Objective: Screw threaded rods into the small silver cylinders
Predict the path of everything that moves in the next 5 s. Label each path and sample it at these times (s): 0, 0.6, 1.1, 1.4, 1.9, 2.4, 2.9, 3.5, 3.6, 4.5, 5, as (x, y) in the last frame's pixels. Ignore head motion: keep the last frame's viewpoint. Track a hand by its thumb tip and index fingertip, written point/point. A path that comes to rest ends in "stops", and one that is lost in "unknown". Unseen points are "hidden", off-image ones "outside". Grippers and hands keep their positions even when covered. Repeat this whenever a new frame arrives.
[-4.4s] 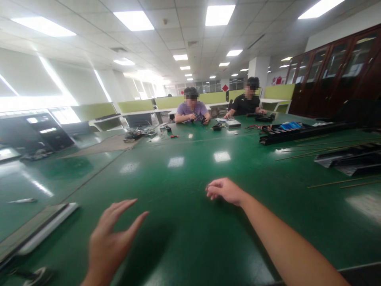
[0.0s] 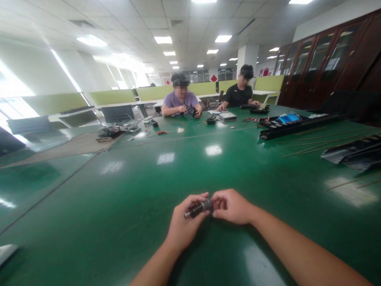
small silver cylinder with dark threaded rod: (201, 208) (198, 202) (200, 201) (200, 200) (202, 199) (206, 201) stops
left hand: (208, 212)/(206, 203) (207, 206)/(204, 195) unknown
right hand: (215, 217)/(211, 210) (220, 195)/(222, 173) unknown

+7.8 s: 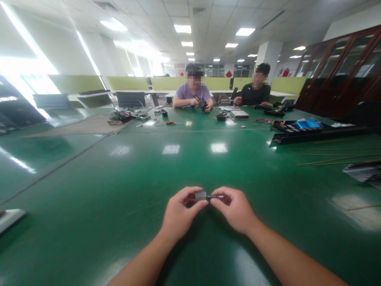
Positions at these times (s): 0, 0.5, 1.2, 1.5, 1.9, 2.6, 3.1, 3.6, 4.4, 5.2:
left hand: (206, 200)/(203, 191) (205, 199)/(203, 192) (204, 198)/(202, 191) (204, 198)/(202, 191) (204, 197)/(201, 191) (203, 196)/(201, 190) (203, 196)/(201, 190) (202, 196)/(200, 189) stops

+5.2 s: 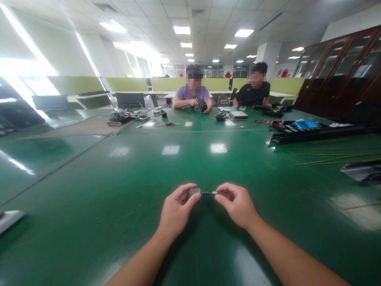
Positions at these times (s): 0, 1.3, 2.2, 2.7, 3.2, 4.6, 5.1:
small silver cylinder with dark threaded rod: (201, 192) (181, 183) hidden hidden hidden hidden hidden
left hand: (200, 194)/(197, 187) (179, 184)/(174, 187) unknown
right hand: (218, 196)/(215, 195) (222, 180)/(221, 204) (222, 181)/(223, 205) (222, 182)/(222, 204) (220, 192)/(217, 201) (207, 209)/(201, 215) (205, 210)/(201, 216)

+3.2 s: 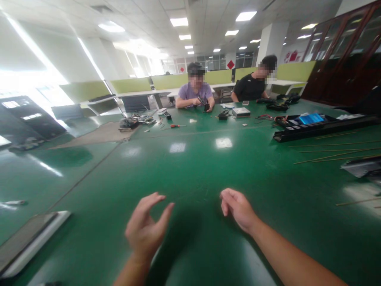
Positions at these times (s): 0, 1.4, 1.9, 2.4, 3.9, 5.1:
right hand: (222, 192)/(220, 199) (211, 207)/(207, 211) (210, 208)/(207, 212) (222, 193)/(213, 200) (218, 200)/(215, 192) (217, 199)/(214, 197)

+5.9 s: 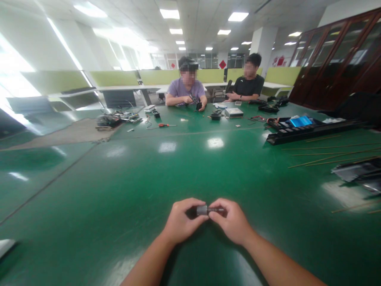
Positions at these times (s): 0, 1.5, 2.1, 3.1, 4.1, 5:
left hand: (208, 216)/(206, 207) (207, 215)/(204, 205) (206, 214)/(204, 204) (205, 211)/(203, 202) stops
right hand: (212, 214)/(209, 212) (212, 211)/(211, 210) (213, 210)/(211, 209) (213, 209)/(212, 208) (213, 208)/(212, 206) (215, 206)/(214, 204)

